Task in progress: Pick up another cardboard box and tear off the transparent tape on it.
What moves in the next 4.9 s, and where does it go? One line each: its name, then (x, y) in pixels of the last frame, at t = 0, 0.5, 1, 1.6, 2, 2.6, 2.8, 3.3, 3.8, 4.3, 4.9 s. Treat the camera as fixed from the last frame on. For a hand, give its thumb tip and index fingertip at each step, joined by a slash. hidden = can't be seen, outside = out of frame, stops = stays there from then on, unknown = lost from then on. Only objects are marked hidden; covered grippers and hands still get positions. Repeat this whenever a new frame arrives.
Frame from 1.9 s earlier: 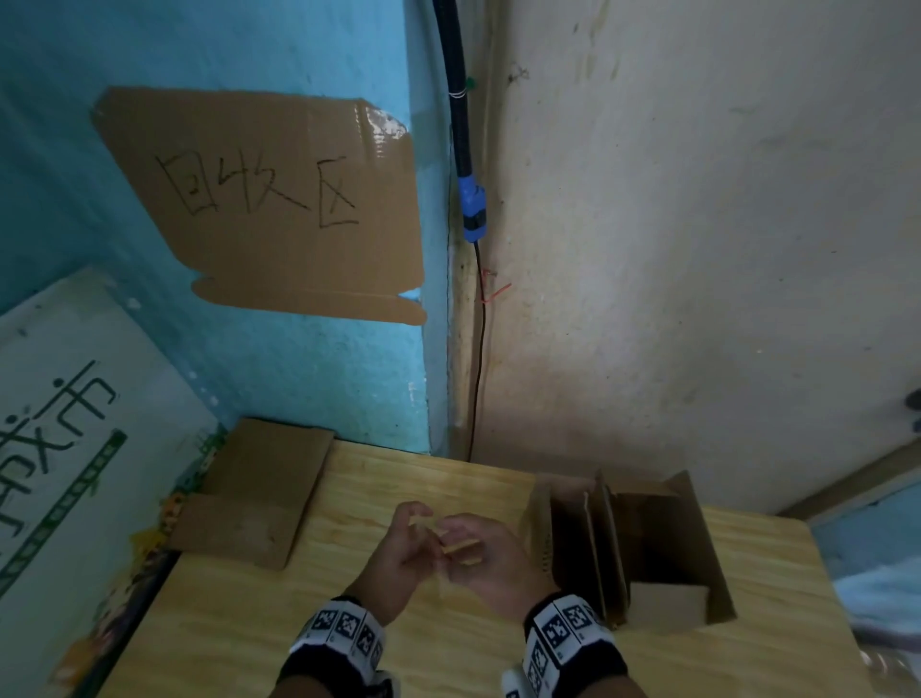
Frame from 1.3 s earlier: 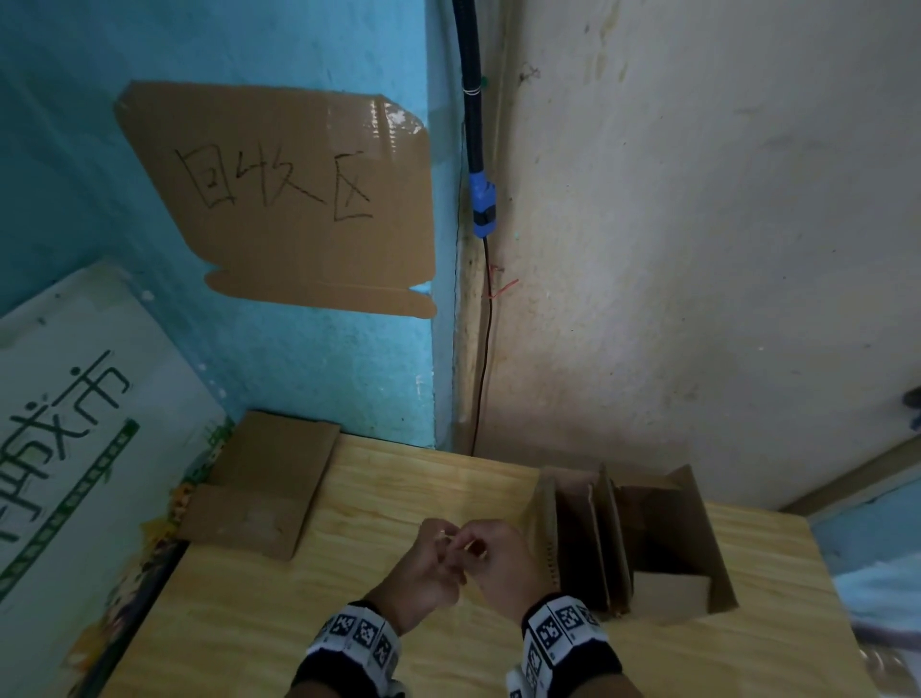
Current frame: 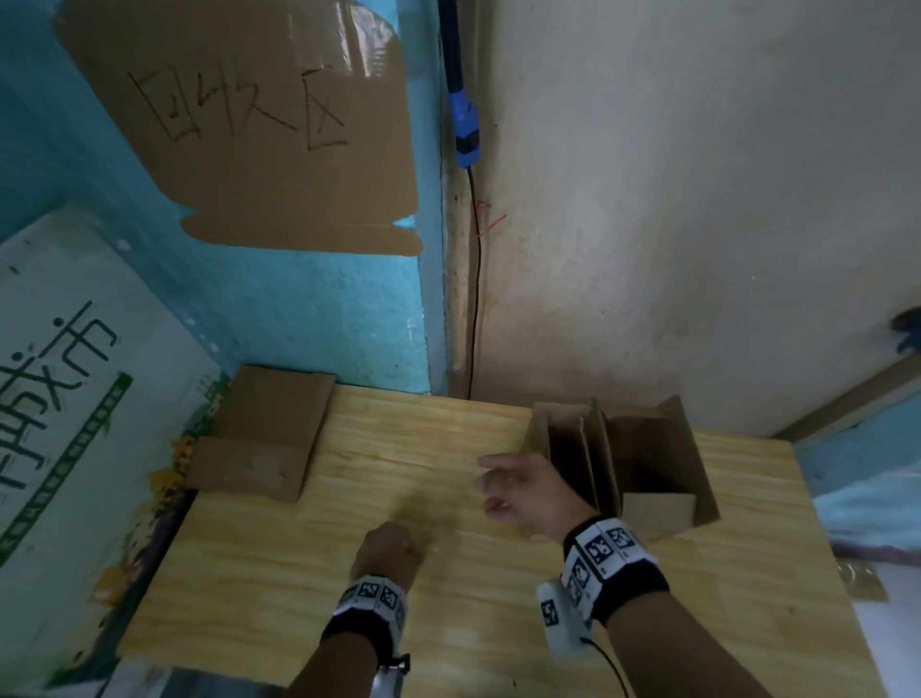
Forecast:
small narrow cardboard box: (561, 453) (561, 453) (561, 453) (538, 473) (600, 431) (621, 441) (616, 440) (615, 439) (612, 446) (614, 459) (611, 471)
left hand: (418, 547)/(400, 545) (441, 610)/(427, 543) (539, 482)/(512, 490) (494, 449)/(508, 466) (525, 371)/(523, 351) (620, 474)/(589, 354) (610, 493)/(589, 372) (609, 498)/(598, 393) (613, 511)/(606, 403) (607, 521)/(593, 408) (616, 534)/(592, 425)
right hand: (480, 484)/(478, 466) (557, 459)/(546, 442) (636, 447)/(625, 435) (628, 439)/(639, 405) (628, 455)/(650, 371) (623, 483)/(651, 390) (617, 485)/(645, 393) (657, 420)/(656, 421) (657, 421)/(652, 426) (648, 448)/(651, 443) (649, 448)/(645, 443)

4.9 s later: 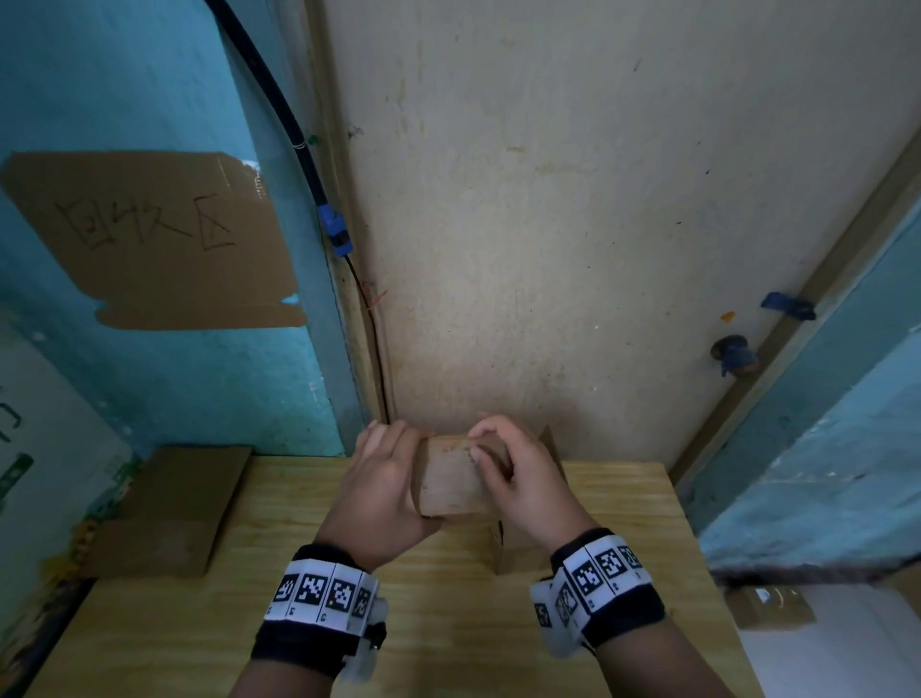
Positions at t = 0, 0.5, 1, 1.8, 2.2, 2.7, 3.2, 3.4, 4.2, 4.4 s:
small narrow cardboard box: (453, 476) (447, 480) (440, 468) (439, 462) (444, 457) (439, 464) (438, 461) (439, 456) (440, 464) (437, 464)
left hand: (455, 526)/(435, 440) (455, 524)/(434, 442) (451, 515)/(427, 433) (451, 507)/(430, 426) (445, 504)/(424, 423) (441, 511)/(422, 430) (438, 505)/(417, 427) (440, 498)/(419, 422) (439, 505)/(422, 426) (437, 505)/(420, 425)
right hand: (474, 450)/(471, 447) (465, 455)/(467, 458) (461, 448)/(462, 451) (449, 463)/(459, 459) (453, 452)/(457, 409) (460, 454)/(463, 441) (463, 443)/(470, 432) (464, 445)/(475, 439) (458, 453)/(459, 446) (455, 449)/(458, 450)

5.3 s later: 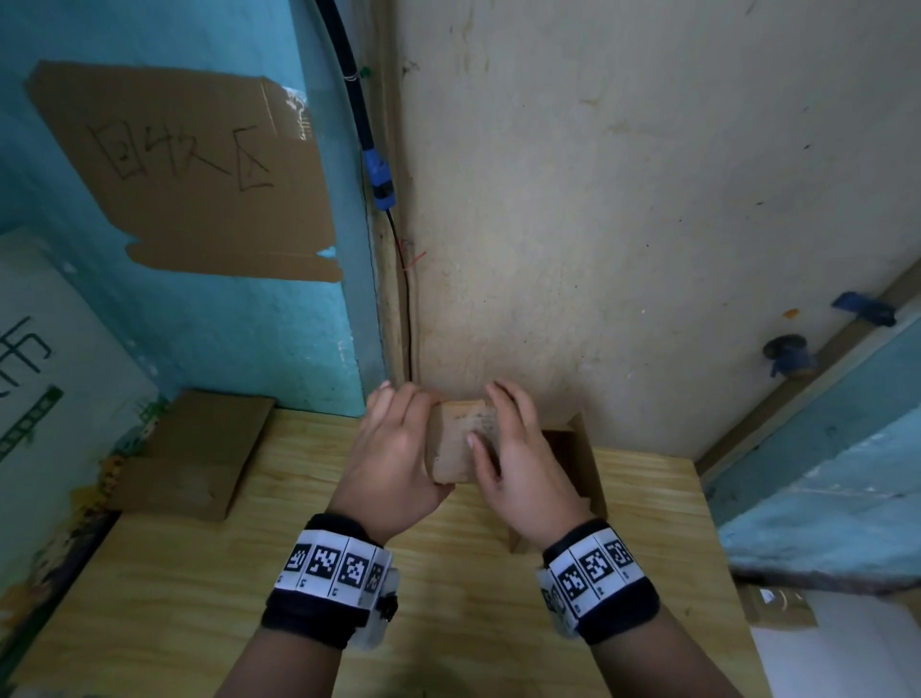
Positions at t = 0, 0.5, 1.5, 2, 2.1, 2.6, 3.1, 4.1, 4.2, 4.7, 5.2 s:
left hand: (459, 481)/(444, 405) (463, 484)/(444, 410) (461, 489)/(447, 412) (462, 492)/(445, 413) (466, 490)/(445, 412) (466, 486)/(430, 405) (465, 486)/(426, 406) stops
right hand: (471, 431)/(490, 379) (491, 436)/(488, 384) (488, 427)/(485, 430) (478, 447)/(482, 423) (478, 448)/(483, 405) (483, 441)/(488, 390) (483, 434)/(478, 405) (470, 450)/(474, 451) (475, 445)/(476, 449) (495, 425)/(484, 400) (481, 439)/(481, 447)

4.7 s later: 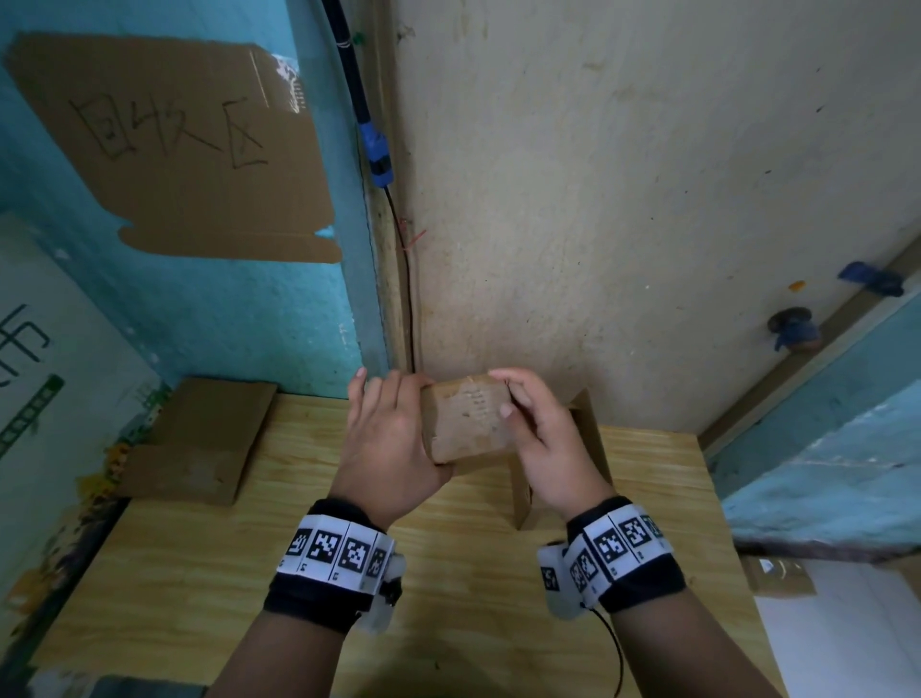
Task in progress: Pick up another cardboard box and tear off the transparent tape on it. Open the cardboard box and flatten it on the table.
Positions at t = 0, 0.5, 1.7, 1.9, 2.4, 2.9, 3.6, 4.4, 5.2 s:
small narrow cardboard box: (466, 420) (464, 422) (464, 422) (460, 421) (455, 422) (418, 406) (388, 420) (365, 417) (391, 426)
strip of transparent tape: hidden hidden (569, 411) (574, 423) (576, 440) (540, 425) (484, 473) (421, 520) (453, 504)
left hand: (471, 467)/(431, 386) (474, 472)/(433, 392) (453, 463)/(416, 375) (442, 470)/(407, 380) (446, 479)/(399, 388) (417, 453)/(355, 384) (387, 462)/(327, 399) (361, 455)/(305, 391) (382, 472)/(340, 411)
right hand: (502, 403)/(490, 378) (488, 417)/(488, 425) (564, 385)/(564, 390) (613, 380)/(569, 389) (560, 381)/(537, 409) (568, 373)/(558, 411) (492, 449)/(494, 429) (426, 501)/(424, 493) (451, 508)/(453, 495)

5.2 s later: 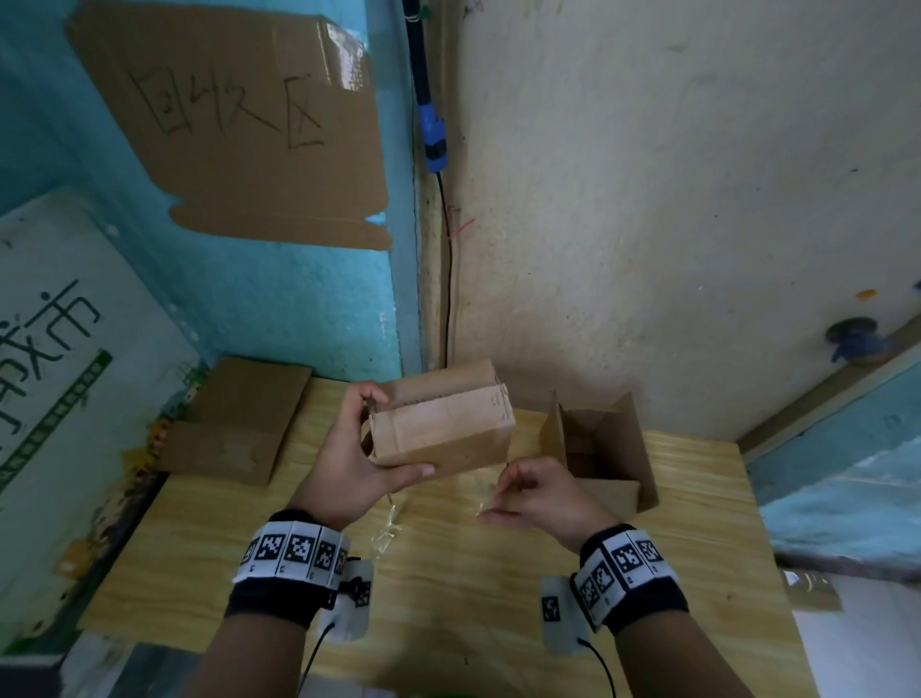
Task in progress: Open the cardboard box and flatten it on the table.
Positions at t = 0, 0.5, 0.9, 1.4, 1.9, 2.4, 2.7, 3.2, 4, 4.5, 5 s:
small narrow cardboard box: (439, 425) (456, 424) (477, 435) (476, 450) (489, 451) (472, 434) (453, 412) (393, 399) (216, 403) (219, 394) (222, 393)
strip of transparent tape: (488, 502) (472, 497) (483, 517) (475, 580) stops
left hand: (429, 471)/(389, 406) (437, 473)/(440, 442) (453, 485)/(442, 406) (447, 505)/(453, 430) (455, 508)/(452, 450) (441, 445)/(441, 385) (412, 424)/(402, 387) (368, 450)/(363, 436) (245, 441)/(194, 446) (227, 458)/(206, 443) (289, 436)/(261, 418)
right hand: (493, 509)/(496, 496) (510, 477)/(504, 470) (503, 490)/(525, 489) (535, 425)/(525, 428) (479, 450)/(502, 426) (505, 413)/(506, 398) (495, 419)/(534, 393) (472, 404)/(473, 383) (455, 445)/(451, 425) (447, 466)/(439, 451) (447, 456)/(438, 442)

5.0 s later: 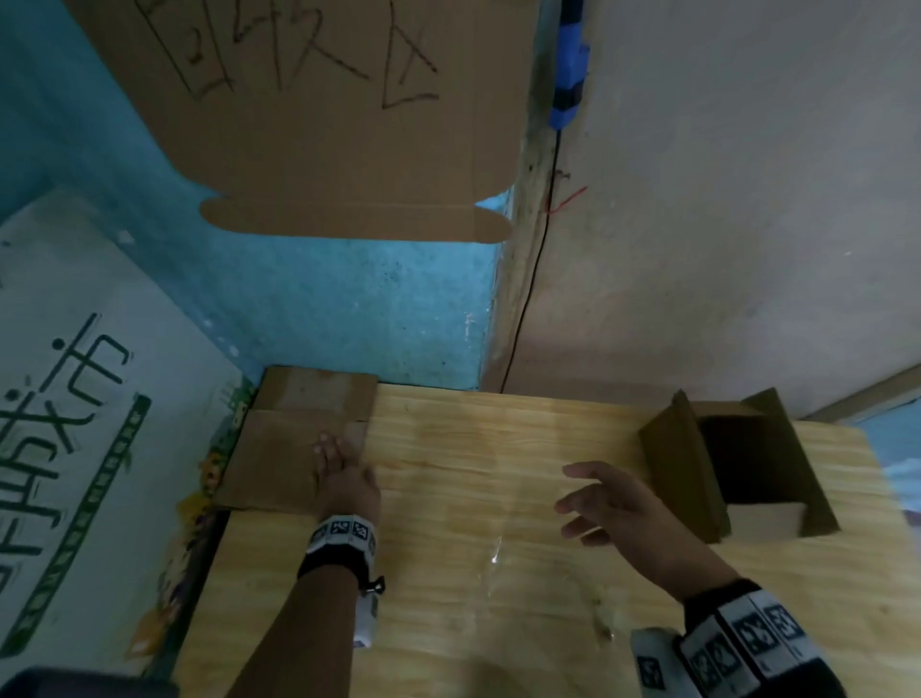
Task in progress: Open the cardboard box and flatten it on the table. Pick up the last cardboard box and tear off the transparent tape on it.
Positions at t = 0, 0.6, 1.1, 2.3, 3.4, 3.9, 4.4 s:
small narrow cardboard box: (299, 439) (304, 446) (321, 459) (338, 468) stops
larger open cardboard box: (737, 468) (737, 468) (737, 468) (687, 471) (736, 495) (714, 499) (726, 507)
left hand: (361, 460)/(324, 440) (364, 439)/(337, 436) (378, 479)/(345, 455) (742, 508)/(674, 436) (788, 591)/(782, 474) (738, 581)/(754, 504) (775, 543)/(771, 520)
right hand: (581, 493)/(565, 474) (655, 511)/(639, 487) (770, 499)/(759, 472) (801, 489)/(820, 477) (803, 594)/(821, 419) (783, 582)/(781, 453) (789, 589)/(786, 469)

